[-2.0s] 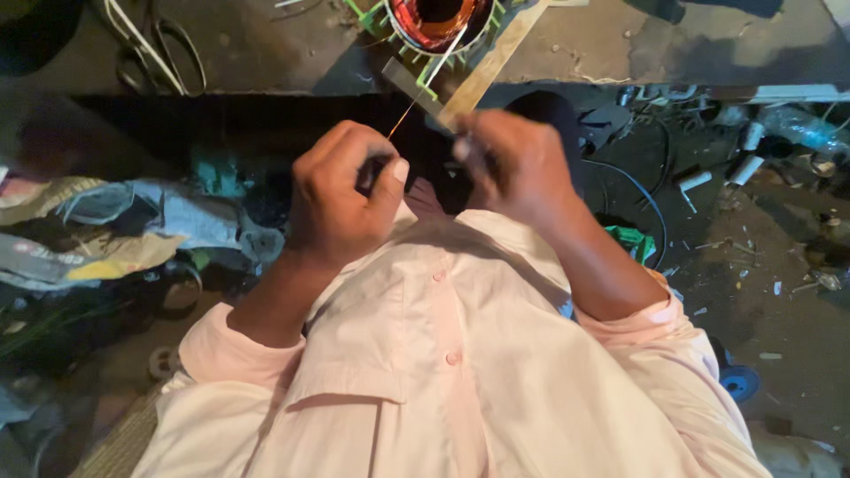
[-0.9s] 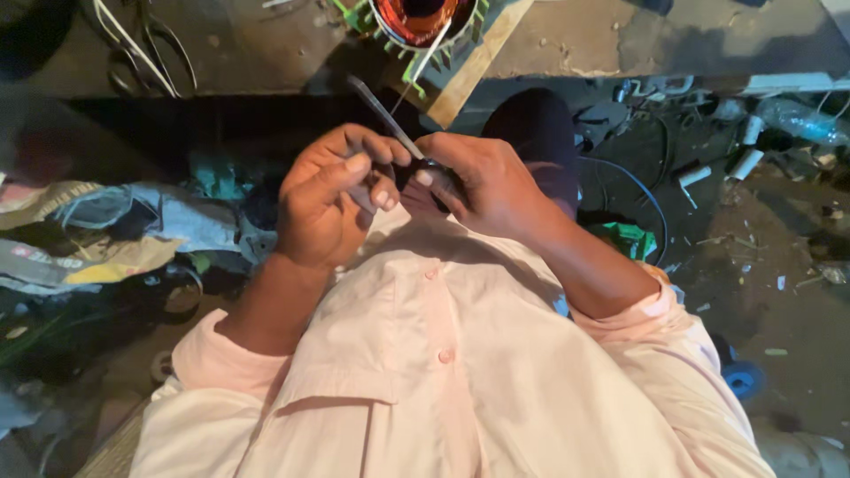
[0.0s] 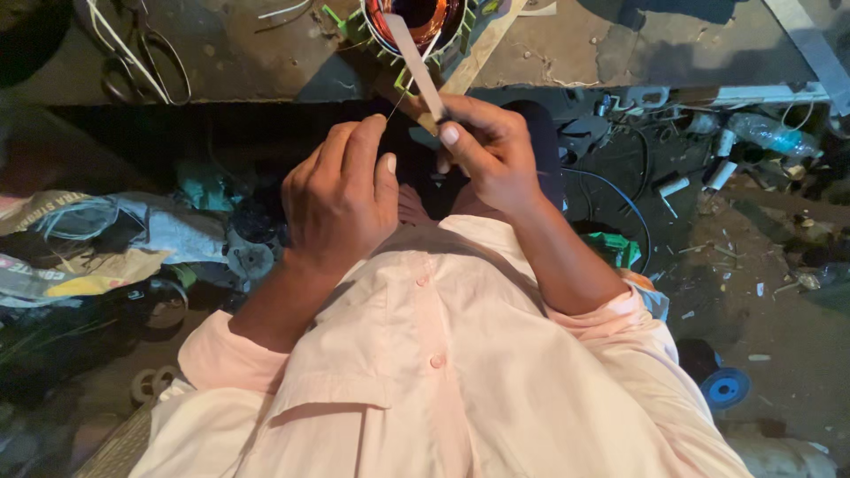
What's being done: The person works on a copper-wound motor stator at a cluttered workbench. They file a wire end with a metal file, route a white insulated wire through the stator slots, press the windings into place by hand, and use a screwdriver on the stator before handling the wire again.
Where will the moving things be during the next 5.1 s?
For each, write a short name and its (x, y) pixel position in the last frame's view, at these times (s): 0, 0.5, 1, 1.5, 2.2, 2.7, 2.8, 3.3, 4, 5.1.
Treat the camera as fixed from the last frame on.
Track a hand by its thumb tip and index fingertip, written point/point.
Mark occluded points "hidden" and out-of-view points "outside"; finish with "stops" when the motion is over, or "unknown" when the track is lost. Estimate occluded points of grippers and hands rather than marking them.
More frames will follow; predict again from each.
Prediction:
flat metal file: (425, 85) (419, 116) (407, 130) (393, 131) (432, 79) (421, 80) (427, 80) (425, 115) outside (428, 150)
copper-wound motor stator: (416, 17) (416, 17) (416, 17) (416, 17) (416, 17) (416, 17) (416, 17) (416, 17) outside (412, 21)
small tan board: (475, 60) (475, 60) (475, 60) (475, 60) (475, 60) (475, 60) (475, 60) (475, 60) (475, 60) (463, 114)
white-sleeved copper wire: (408, 88) (411, 89) (408, 80) (396, 84) (407, 82) (412, 92) (413, 86) outside stops
left hand: (390, 158)/(378, 114) (385, 167)/(388, 133) (380, 176)/(376, 141) (343, 160)/(370, 140) (341, 174)/(370, 143) (383, 158)/(354, 86) (380, 165)/(364, 110) (348, 196)/(341, 171) (411, 115)/(358, 37) outside
right hand: (443, 128)/(425, 106) (445, 156)/(445, 134) (434, 171)/(436, 154) (423, 169)/(421, 147) (455, 109)/(425, 97) (441, 114)/(420, 100) (448, 120)/(433, 99) (463, 154)/(461, 136) (509, 47)/outside (424, 188)/(428, 118)

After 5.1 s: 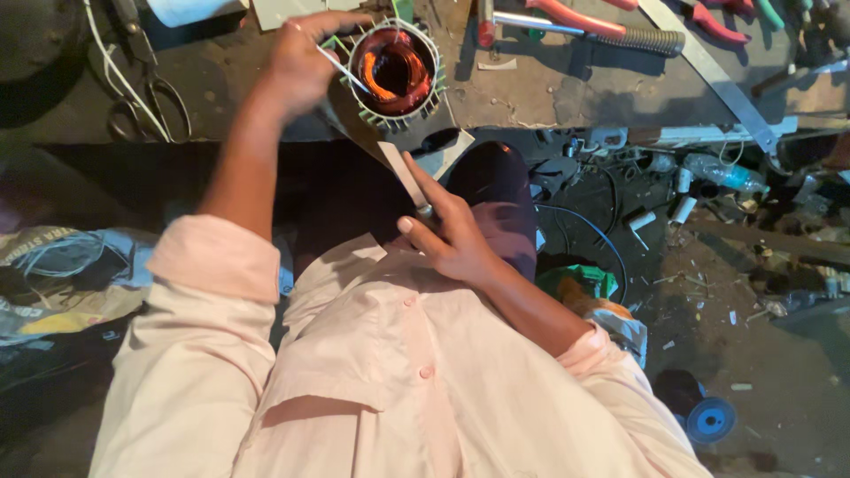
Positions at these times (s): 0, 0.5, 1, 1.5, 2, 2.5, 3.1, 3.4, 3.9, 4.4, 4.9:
flat metal file: (410, 186) (520, 167) (496, 113) (494, 95) (497, 148) (515, 130) (495, 127) (477, 113) (398, 125) (446, 57) (412, 57)
copper-wound motor stator: (394, 73) (401, 74) (378, 54) (362, 75) (363, 63) (363, 63) (363, 63) (363, 63) (363, 63) (366, 63) (370, 62)
small tan board: (441, 153) (446, 157) (433, 153) (432, 128) (418, 133) (418, 133) (418, 133) (418, 133) (418, 133) (418, 133) (403, 144)
left hand: (348, 53)/(372, 16) (421, 159)/(356, 111) (374, 136)/(336, 79) (319, 139)/(311, 74) (300, 136)/(279, 56) (380, 162)/(373, 133) (301, 58)/(279, 52) (388, 60)/(398, 58) (377, 166)/(393, 169) (386, 161)/(293, 92) (355, 143)/(303, 57)
right hand: (406, 221)/(410, 156) (489, 205)/(486, 182) (449, 138)/(461, 139) (452, 120)/(467, 125) (467, 183)/(473, 169) (483, 174)/(482, 161) (483, 167)/(478, 149) (489, 152)/(482, 144) (428, 146)/(427, 132) (436, 101)/(432, 70) (415, 98)/(420, 81)

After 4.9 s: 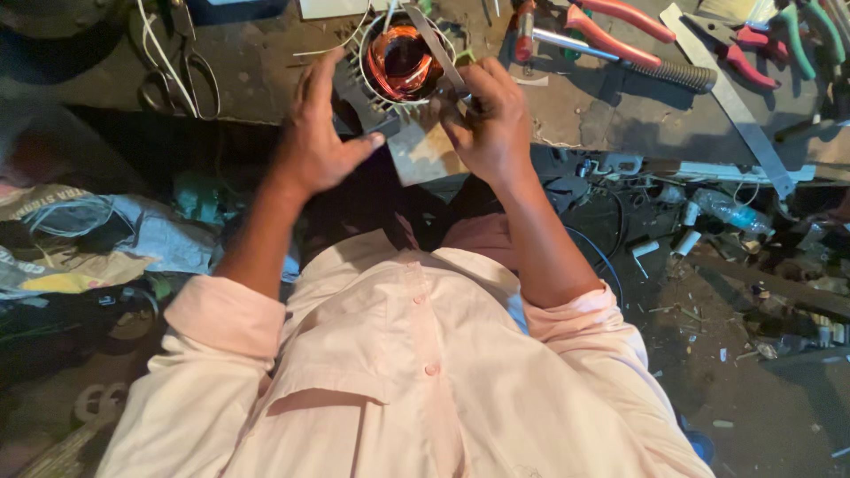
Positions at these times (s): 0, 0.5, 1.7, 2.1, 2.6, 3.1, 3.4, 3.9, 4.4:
flat metal file: (444, 61) (482, 70) (414, 146) (398, 133) (394, 142) (416, 151) (421, 124) (407, 131) (395, 145)
left hand: (375, 138)/(336, 49) (375, 113)/(360, 68) (406, 177)/(401, 177) (409, 177)/(399, 182) (396, 163)/(408, 171) (375, 155)/(390, 178) (392, 161)/(381, 170) (393, 176)/(390, 170) (394, 167)/(392, 168)
right hand: (441, 102)/(448, 86) (482, 136)/(482, 95) (468, 172)/(449, 153) (442, 160)/(429, 136) (437, 171)/(432, 150) (465, 184)/(450, 157) (455, 165)/(441, 136) (448, 176)/(429, 144) (430, 175)/(426, 157)

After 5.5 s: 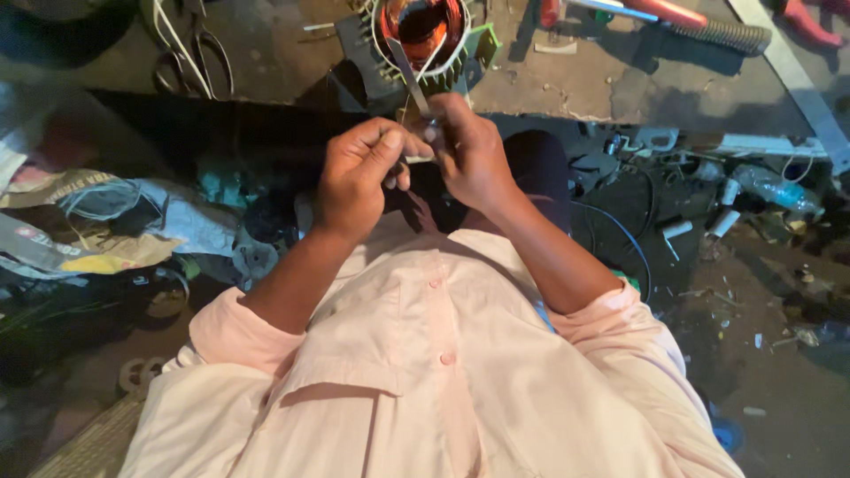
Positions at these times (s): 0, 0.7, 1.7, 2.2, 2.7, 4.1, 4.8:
flat metal file: (414, 89) (427, 76) (417, 103) (425, 114) (398, 108) (409, 102) (431, 79)
left hand: (397, 134)/(415, 152) (421, 190)/(426, 149) (387, 121)/(397, 146) (392, 124)/(384, 139) (394, 128)/(387, 136) (385, 122)/(393, 147) (385, 123)/(414, 137)
right hand: (440, 153)/(428, 116) (439, 108)/(420, 82) (444, 144)/(438, 123) (460, 150)/(452, 131) (433, 144)/(430, 123) (430, 133)/(425, 108) (449, 99)/(430, 77)

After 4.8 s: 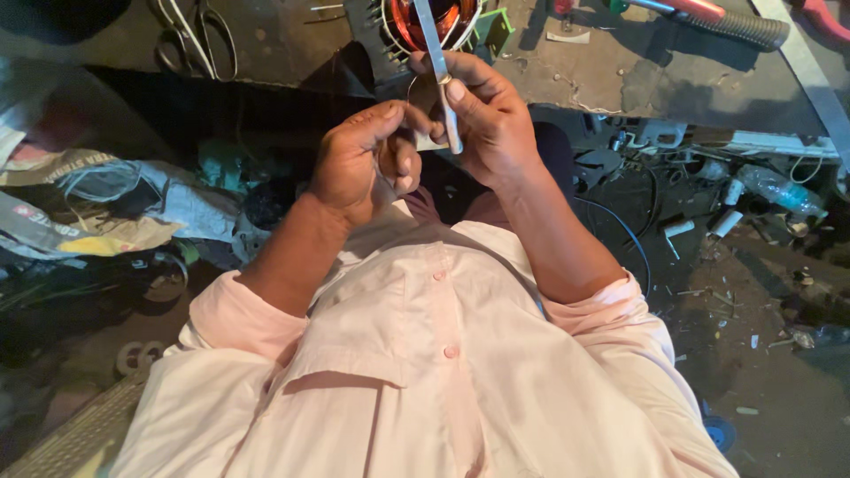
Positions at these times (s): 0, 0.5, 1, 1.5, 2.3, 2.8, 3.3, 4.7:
flat metal file: (438, 66) (439, 70) (402, 94) (402, 103) (417, 93) (438, 88) (427, 83) (407, 99)
left hand: (391, 110)/(420, 125) (400, 107)/(385, 98) (403, 106)/(378, 124) (399, 108)/(382, 119) (389, 109)/(396, 132) (390, 111)/(382, 118) (392, 108)/(402, 128) (391, 96)/(399, 111)
right hand: (456, 87)/(438, 65) (450, 98)/(434, 74) (439, 128)/(433, 106) (444, 138)/(440, 115) (441, 127)/(437, 103) (461, 123)/(459, 97) (438, 127)/(435, 108) (440, 133)/(434, 107)

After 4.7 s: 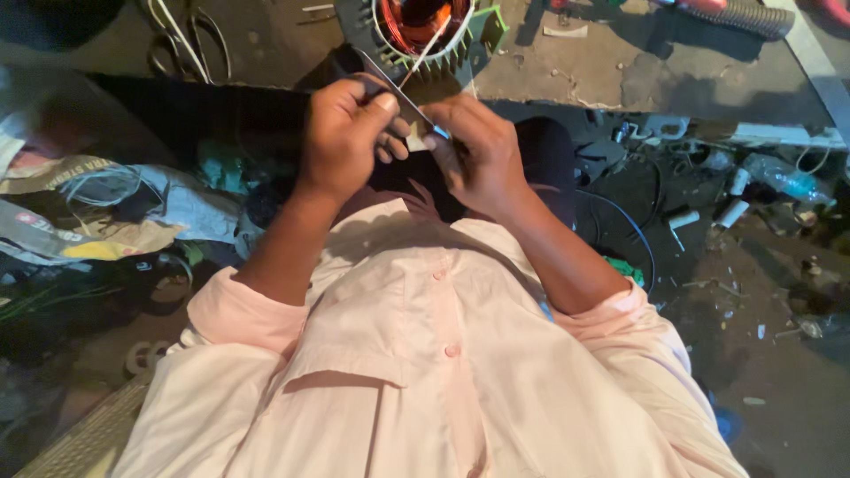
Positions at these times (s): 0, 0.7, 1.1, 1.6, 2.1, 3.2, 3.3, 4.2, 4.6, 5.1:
flat metal file: (404, 98) (409, 99) (402, 88) (426, 60) (427, 69) (513, 66) (549, 39) outside stops
white-sleeved copper wire: (412, 72) (407, 73) (410, 69) (416, 64) (412, 67) (416, 73) (415, 73) (454, 39) (465, 41) (472, 38)
left hand: (387, 95)/(396, 110) (381, 98)/(393, 118) (377, 100)/(392, 118) (368, 100)/(403, 73) (379, 99)/(375, 99) (380, 131)/(371, 134) (377, 132)/(369, 135) unknown
right hand: (438, 131)/(431, 105) (440, 134)/(433, 109) (439, 130)/(429, 108) (442, 90)/(420, 67) (453, 104)/(445, 78) (527, 99)/(520, 60) (551, 78)/(553, 35) (441, 92)/(439, 69) (498, 90)/(474, 58) (475, 56)/(486, 48)

